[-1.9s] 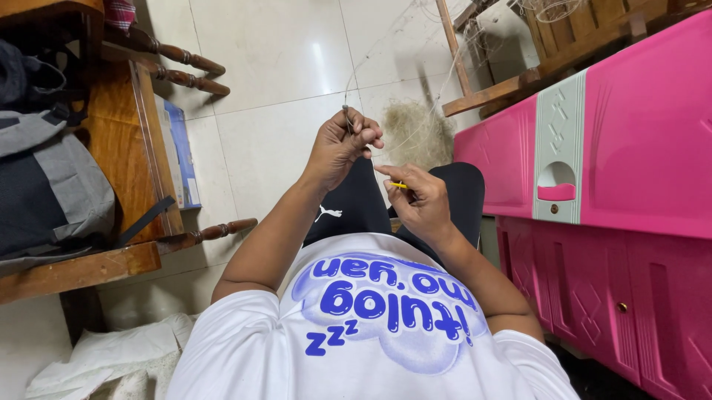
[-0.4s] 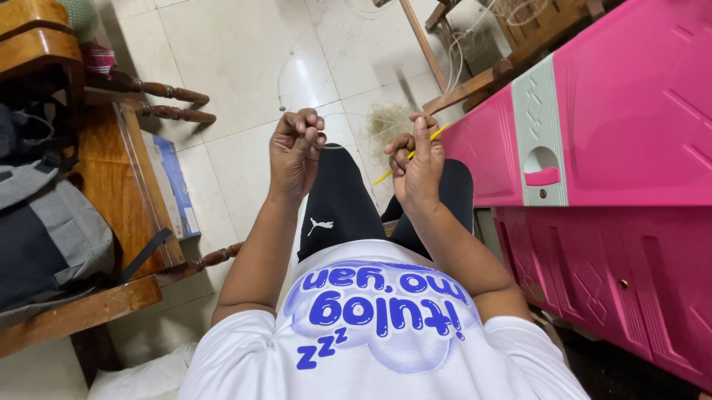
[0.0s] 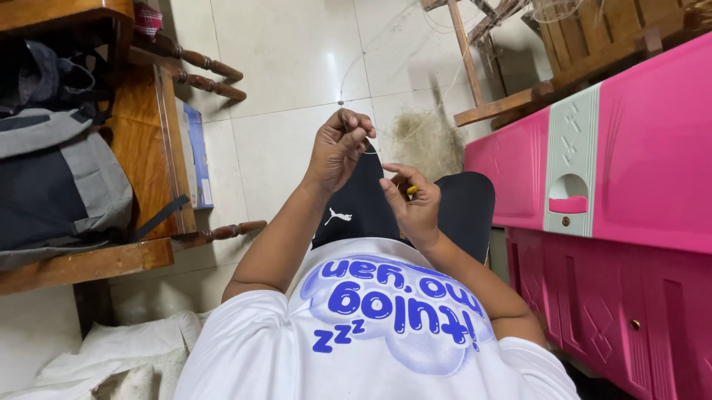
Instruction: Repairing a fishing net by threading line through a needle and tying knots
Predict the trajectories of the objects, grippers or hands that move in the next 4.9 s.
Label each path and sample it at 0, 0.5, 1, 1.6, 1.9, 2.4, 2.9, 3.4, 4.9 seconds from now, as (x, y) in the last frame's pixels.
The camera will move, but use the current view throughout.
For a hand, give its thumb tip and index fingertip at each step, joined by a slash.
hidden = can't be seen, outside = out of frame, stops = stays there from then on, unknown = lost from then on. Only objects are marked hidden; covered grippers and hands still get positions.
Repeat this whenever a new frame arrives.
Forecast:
yellow netting needle: (412, 191) (391, 191) (385, 147) (418, 153) (458, 238) (403, 149) (393, 155) (407, 227) (394, 157)
clear fishing net with weighted line: (342, 104) (347, 110) (344, 109) (336, 110) (335, 113) (338, 123) (348, 128) (351, 128) (353, 124)
left hand: (365, 131)/(353, 124) (373, 140)/(358, 128) (367, 141)/(353, 132) (365, 140)/(347, 135) (360, 146)/(345, 142) (363, 154)/(351, 153) (371, 161)/(361, 160) (371, 157)/(362, 159) (374, 153)/(363, 151)
right hand: (380, 181)/(383, 167) (379, 179)/(381, 147) (389, 154)/(389, 139) (407, 154)/(418, 144) (460, 255)/(477, 255) (406, 158)/(405, 148) (397, 155)/(396, 148) (401, 247)/(398, 254) (389, 158)/(391, 150)

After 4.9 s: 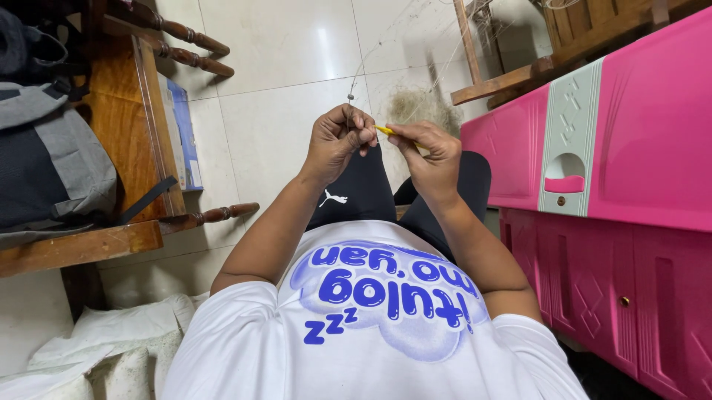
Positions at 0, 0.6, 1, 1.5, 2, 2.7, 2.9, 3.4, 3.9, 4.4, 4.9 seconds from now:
yellow netting needle: (394, 133) (402, 140) (387, 203) (457, 146) (462, 154) (403, 193) (394, 196) (447, 112) (424, 111) (400, 132) (398, 133)
clear fishing net with weighted line: (350, 98) (365, 100) (349, 90) (331, 88) (320, 86) (353, 109) (354, 112) (332, 89) (345, 86) (357, 89) (359, 91)
left hand: (372, 130)/(361, 127) (382, 131)/(371, 129) (375, 117)/(363, 117) (358, 117)/(346, 119) (347, 117)/(332, 119) (380, 154)/(360, 152) (377, 148)/(367, 143) (357, 116)/(357, 117) (358, 115)/(360, 115) (368, 123)/(369, 120) (374, 125)/(377, 126)
right hand: (388, 134)/(391, 126) (382, 141)/(388, 134) (372, 229)/(369, 233) (429, 136)/(423, 130) (417, 144)/(418, 145) (366, 202)/(357, 197) (359, 215)/(347, 192) (423, 106)/(401, 110) (395, 114)/(398, 116) (371, 135)/(364, 125) (362, 145)/(353, 143)

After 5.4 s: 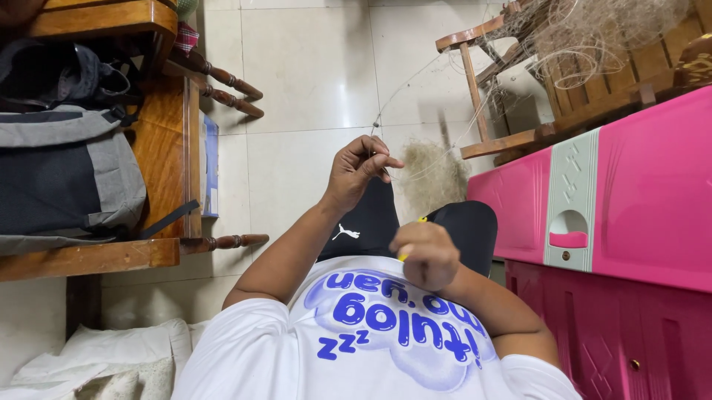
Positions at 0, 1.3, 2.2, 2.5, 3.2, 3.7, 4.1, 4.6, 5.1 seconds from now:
yellow netting needle: (413, 239) (403, 199) (412, 200) (415, 194) (434, 191) (435, 197) (442, 198) stops
clear fishing net with weighted line: (375, 126) (366, 122) (373, 121) (369, 115) (390, 124) (397, 128) (407, 127) (407, 127) (397, 145)
left hand: (384, 155)/(385, 155) (377, 151)/(374, 147) (380, 148)/(381, 143) (378, 142)/(378, 139) (397, 149)/(396, 146) (403, 152)/(402, 149) (411, 154)/(414, 149) (418, 146)/(419, 150) (411, 157)/(415, 169)
right hand: (399, 254)/(397, 260) (387, 191)/(382, 184) (405, 168)/(401, 167) (407, 159)/(404, 157) (423, 161)/(420, 159) (425, 169)/(423, 168) (432, 171)/(431, 170) stops

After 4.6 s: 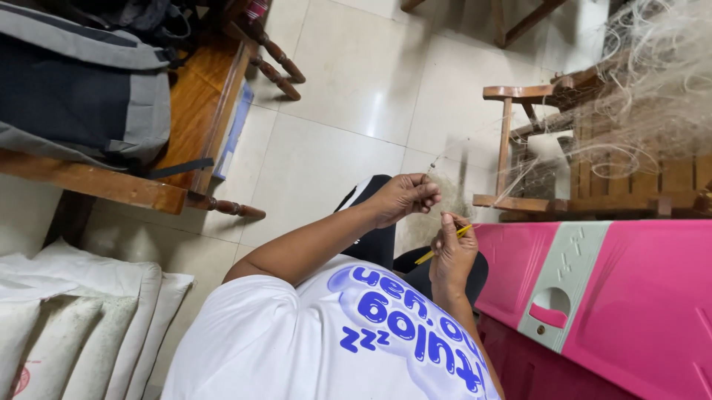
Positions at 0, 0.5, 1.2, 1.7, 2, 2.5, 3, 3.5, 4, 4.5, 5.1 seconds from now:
yellow netting needle: (444, 243) (442, 243) (436, 234) (440, 239) (437, 244) (436, 242) (430, 245) (430, 247) (413, 246) (411, 231) (442, 239)
clear fishing net with weighted line: (433, 166) (418, 179) (413, 168) (419, 173) (414, 166) (412, 167) (405, 168) (399, 162) (401, 166) (398, 167) (400, 176)
left hand: (437, 187)/(436, 190) (428, 196)/(427, 208) (413, 179)/(406, 194) (416, 190)/(420, 203) (412, 181)/(414, 193) (411, 182)/(414, 192) (405, 194)/(407, 197) (405, 193)/(406, 189) (406, 209)/(404, 195) (406, 204)/(399, 196) (403, 212)/(396, 205)
right hand: (446, 215)/(446, 213) (446, 214)/(445, 213) (434, 208)/(434, 204) (438, 213)/(439, 210) (432, 221)/(440, 221) (414, 226)/(416, 215) (408, 234)/(409, 220) (412, 235)/(413, 220) (403, 239)/(400, 220) (418, 231)/(427, 233) (450, 235)/(454, 232)

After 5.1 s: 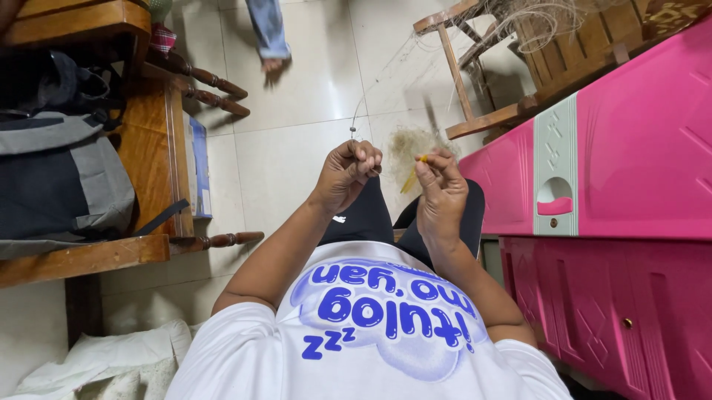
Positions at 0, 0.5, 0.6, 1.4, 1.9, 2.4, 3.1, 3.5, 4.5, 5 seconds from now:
yellow netting needle: (416, 172) (438, 216) (435, 191) (404, 164) (404, 173) (418, 228) (412, 210) (390, 195) (397, 173) (416, 241)
clear fishing net with weighted line: (353, 130) (352, 124) (351, 125) (357, 137) (362, 143) (346, 130) (367, 137) (357, 129) (371, 133) (352, 120)
left hand: (370, 163)/(362, 160) (371, 150)/(362, 153) (370, 152)/(362, 156) (372, 165)/(367, 166) (377, 170)/(371, 172) (362, 158)/(355, 159) (386, 172)/(378, 165) (379, 161)/(368, 155) (385, 166)/(377, 160) (370, 148)/(363, 144)
right hand: (421, 165)/(425, 160) (412, 236)/(411, 248) (433, 190)/(430, 190) (400, 162)/(401, 156) (389, 187)/(382, 190) (420, 226)/(413, 223) (400, 216)/(391, 210) (396, 205)/(392, 186) (402, 170)/(399, 170) (393, 239)/(386, 228)

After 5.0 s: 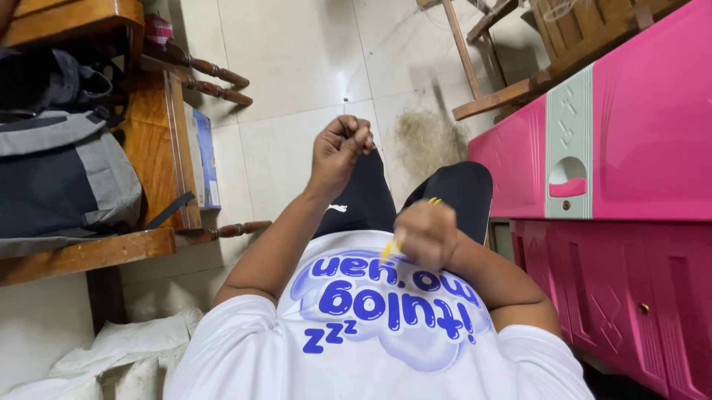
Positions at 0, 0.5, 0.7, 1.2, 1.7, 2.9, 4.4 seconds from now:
yellow netting needle: (409, 229) (432, 192) (442, 192) (438, 199) (391, 227) (415, 134) (417, 205)
clear fishing net with weighted line: (345, 102) (322, 99) (320, 98) (319, 93) (360, 121) (359, 109) (337, 90)
left hand: (365, 132)/(357, 127) (346, 127)/(336, 127) (342, 124)/(333, 126) (336, 127)/(324, 124) (379, 155)/(359, 153) (365, 138)/(366, 137) (343, 122)/(347, 117)
right hand: (385, 227)/(378, 215) (421, 180)/(417, 180) (432, 179)/(428, 178) (428, 187)/(426, 188) (361, 231)/(345, 222) (393, 133)/(401, 130) (391, 199)/(386, 194)

